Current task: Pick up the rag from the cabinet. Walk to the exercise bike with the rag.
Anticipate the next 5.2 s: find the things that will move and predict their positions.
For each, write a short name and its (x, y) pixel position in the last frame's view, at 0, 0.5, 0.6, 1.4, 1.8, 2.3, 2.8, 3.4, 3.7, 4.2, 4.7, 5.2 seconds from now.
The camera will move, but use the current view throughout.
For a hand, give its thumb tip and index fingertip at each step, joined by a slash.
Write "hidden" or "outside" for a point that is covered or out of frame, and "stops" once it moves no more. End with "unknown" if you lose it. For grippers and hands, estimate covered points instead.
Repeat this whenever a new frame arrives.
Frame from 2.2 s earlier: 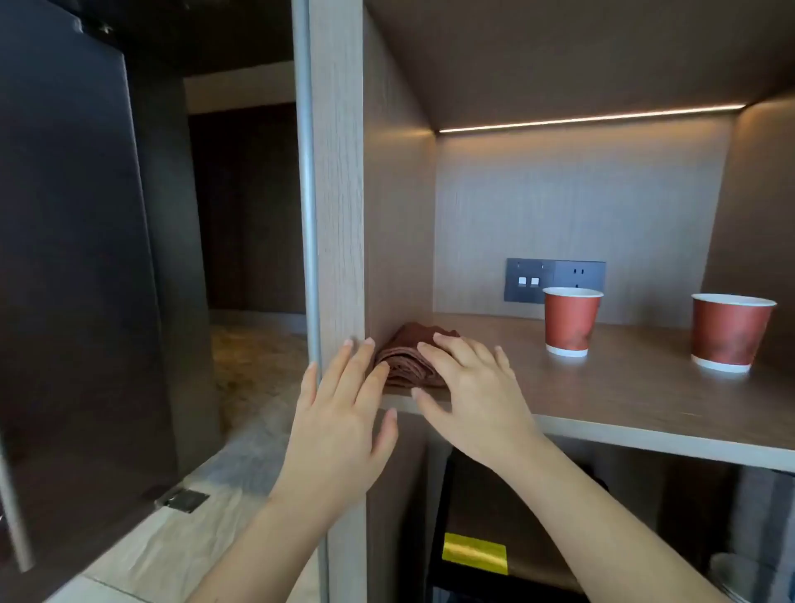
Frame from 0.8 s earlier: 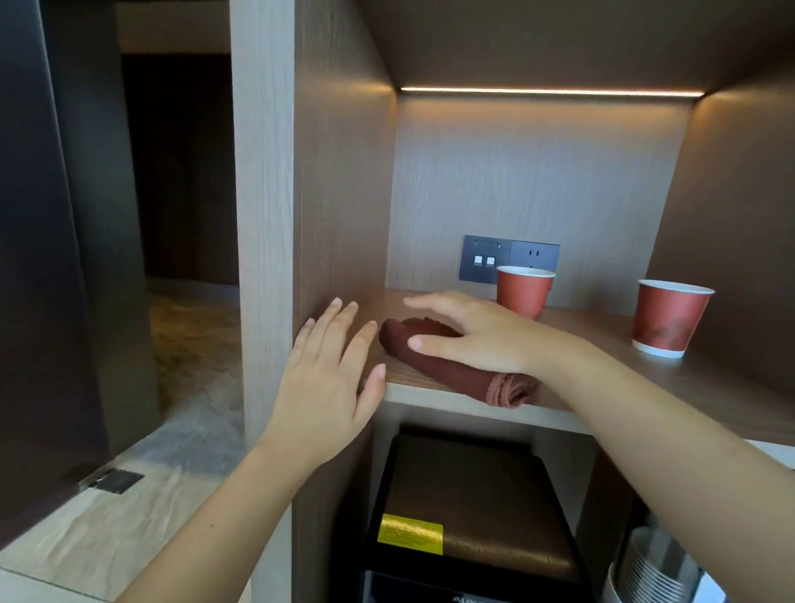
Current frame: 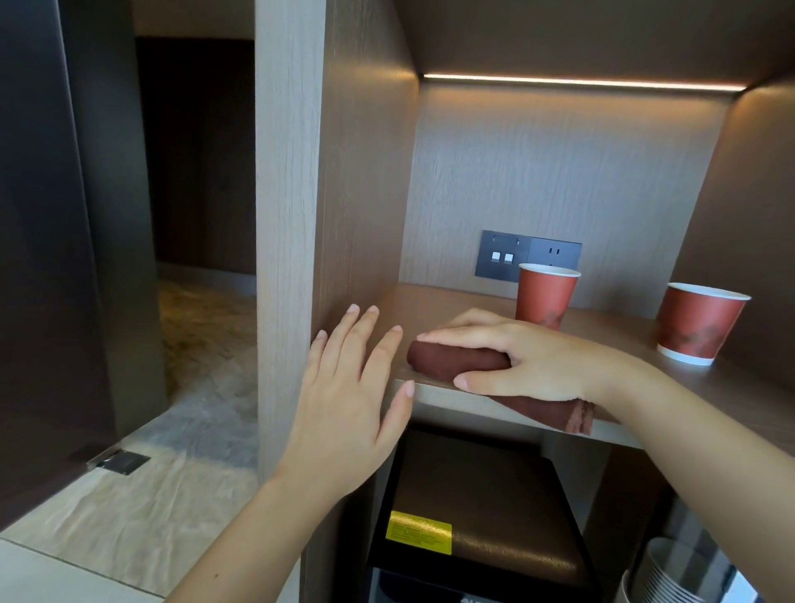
brown rag: (497, 383) (446, 418) (389, 438) hidden hidden hidden hidden hidden hidden hidden hidden hidden
left hand: (407, 374)/(395, 333) (345, 424)/(340, 372) (290, 449)/(282, 388) unknown
right hand: (447, 377)/(410, 338) (398, 405)/(354, 361) (337, 418)/(287, 368) unknown

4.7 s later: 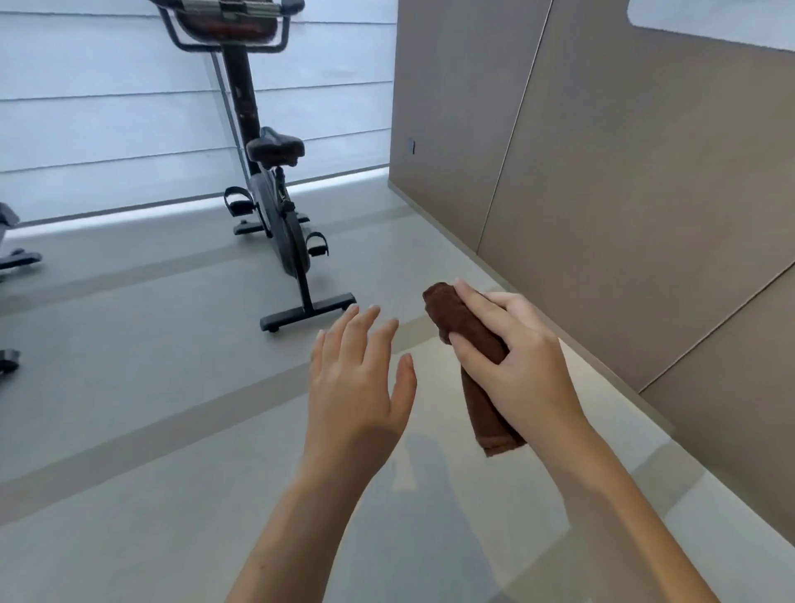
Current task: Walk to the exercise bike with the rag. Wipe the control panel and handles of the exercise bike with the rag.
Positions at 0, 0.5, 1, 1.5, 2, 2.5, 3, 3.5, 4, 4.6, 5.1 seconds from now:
brown rag: (477, 363) (416, 200) (407, 124) (366, 74) (371, 63) (374, 34) (345, 14) outside outside outside outside
left hand: (401, 356)/(390, 325) (366, 206)/(359, 194) (377, 122)/(371, 118) (343, 70)/(339, 70) (352, 63)/(348, 62) (357, 32)/(352, 29) outside outside outside outside outside
right hand: (451, 334)/(455, 279) (402, 183)/(404, 157) (397, 114)/(398, 94) (359, 67)/(359, 51) (365, 56)/(365, 43) (368, 29)/(366, 16) (338, 9)/outside outside outside outside outside

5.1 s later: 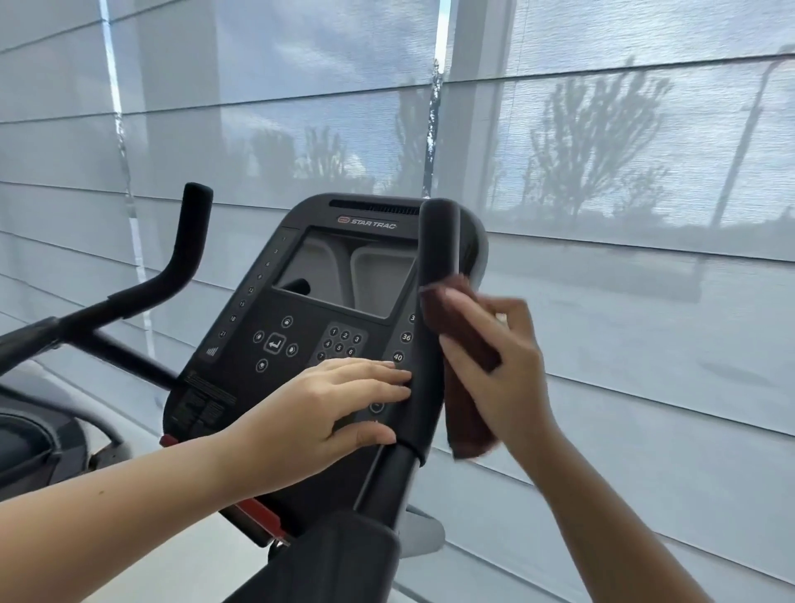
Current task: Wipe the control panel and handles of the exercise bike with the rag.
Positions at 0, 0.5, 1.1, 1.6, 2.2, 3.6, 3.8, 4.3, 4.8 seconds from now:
brown rag: (462, 363) (467, 290) (450, 257) (450, 368) (461, 368) (324, 594) outside outside outside
left hand: (401, 429)/(411, 391) (394, 434)/(412, 402) (392, 434)/(399, 414) (385, 439)/(387, 419) (361, 454)/(365, 433) outside outside outside outside
right hand: (445, 340)/(452, 287) (450, 266)/(455, 215) (425, 245)/(412, 201) (407, 353)/(379, 310) (416, 350)/(386, 312) (257, 519)/(254, 464) (254, 544)/(241, 492) (220, 524)/(225, 473) (216, 568)/(224, 497)

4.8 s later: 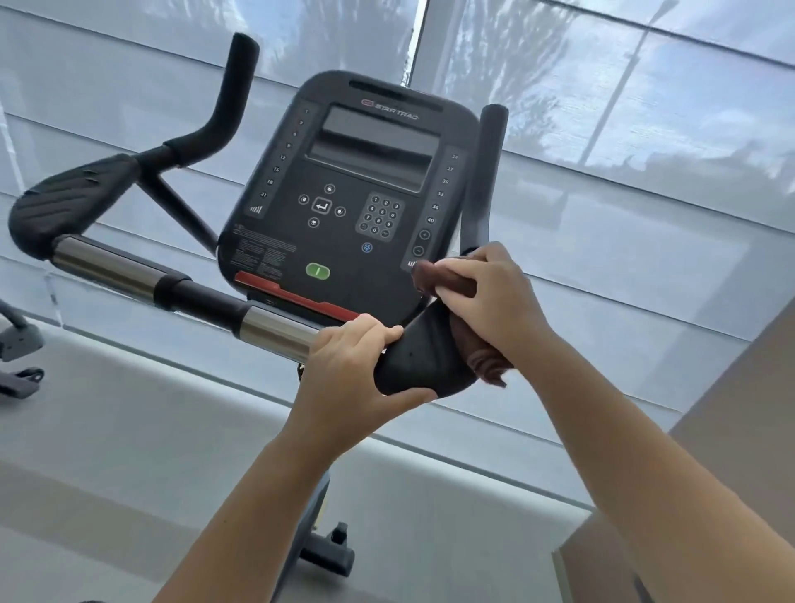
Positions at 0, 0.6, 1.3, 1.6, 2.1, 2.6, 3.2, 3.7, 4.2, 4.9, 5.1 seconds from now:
brown rag: (465, 318) (471, 346) (488, 342) (430, 392) (435, 395) (502, 325) (490, 371) (471, 385) (447, 369) (358, 353) (315, 349)
left hand: (436, 392)/(397, 344) (438, 387)/(401, 344) (398, 386)/(369, 349) (398, 383)/(371, 347) (394, 392)/(366, 350) (397, 384)/(369, 349) (397, 383)/(367, 349) (389, 388)/(368, 342) (381, 381)/(368, 331) (268, 342)/(257, 302) (268, 340)/(259, 303)
right hand: (439, 282)/(429, 258) (448, 316)/(441, 284) (462, 305)/(451, 276) (406, 346)/(405, 310) (410, 355)/(406, 317) (495, 296)/(499, 269) (486, 339)/(502, 308) (469, 356)/(495, 329) (431, 327)/(449, 280) (309, 375)/(303, 272) (273, 379)/(282, 286)

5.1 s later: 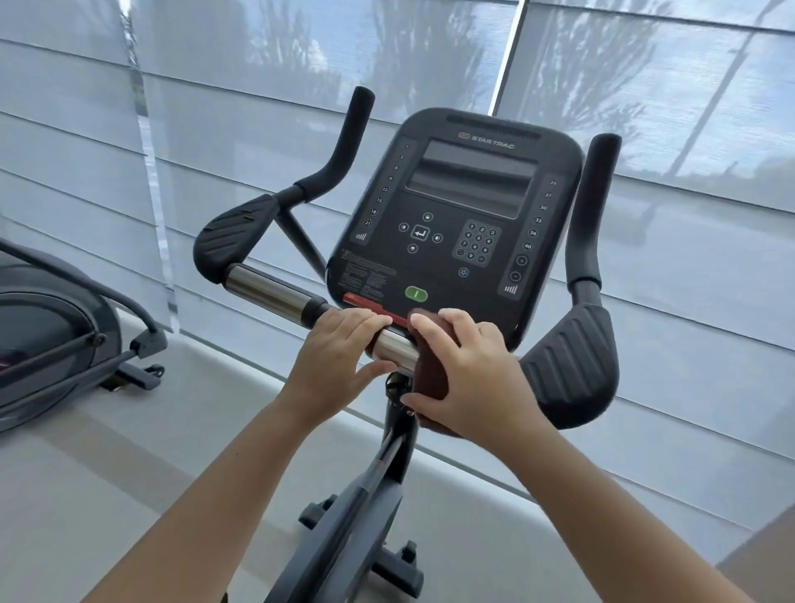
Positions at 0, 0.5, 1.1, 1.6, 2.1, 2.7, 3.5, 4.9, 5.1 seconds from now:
brown rag: (441, 370) (401, 360) (402, 367) (426, 377) (350, 341) (287, 312) (282, 307) (363, 351) (411, 373)
left hand: (395, 359)/(384, 325) (372, 354)/(373, 320) (371, 351)/(373, 322) (361, 344)/(364, 316) (267, 317)/(261, 278) (232, 290)/(234, 257) (228, 282)/(233, 257) (291, 337)/(278, 291) (331, 358)/(323, 310)
right hand: (403, 396)/(412, 312) (374, 372)/(393, 303) (370, 385)/(394, 310) (388, 382)/(396, 316) (313, 340)/(318, 286) (248, 310)/(262, 260) (245, 308)/(257, 267) (331, 354)/(327, 289) (380, 381)/(374, 308)

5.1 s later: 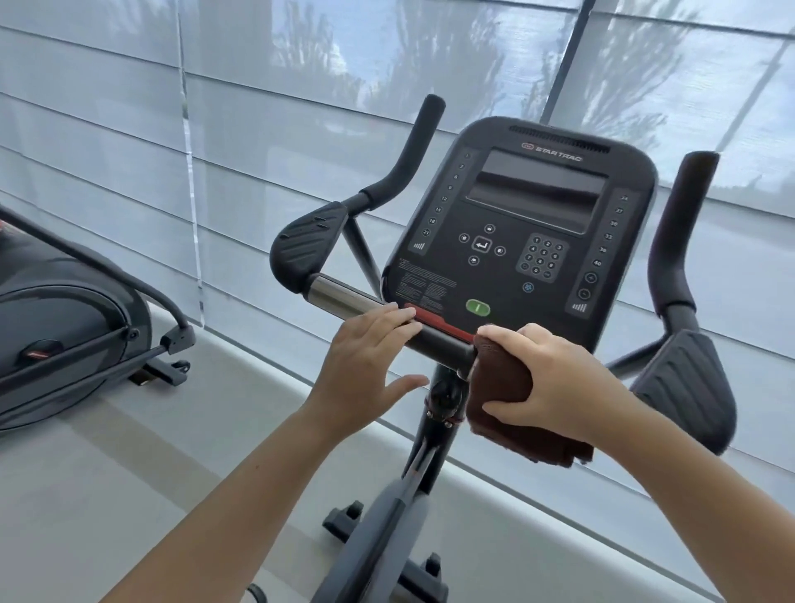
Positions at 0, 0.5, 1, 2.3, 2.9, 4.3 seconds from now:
brown rag: (515, 400) (561, 426) (568, 437) hidden hidden outside
left hand: (421, 378)/(413, 327) (486, 443)/(468, 394) (521, 497)/(483, 449) unknown
right hand: (482, 407)/(471, 328) (516, 423)/(512, 335) (543, 414)/(536, 367) unknown

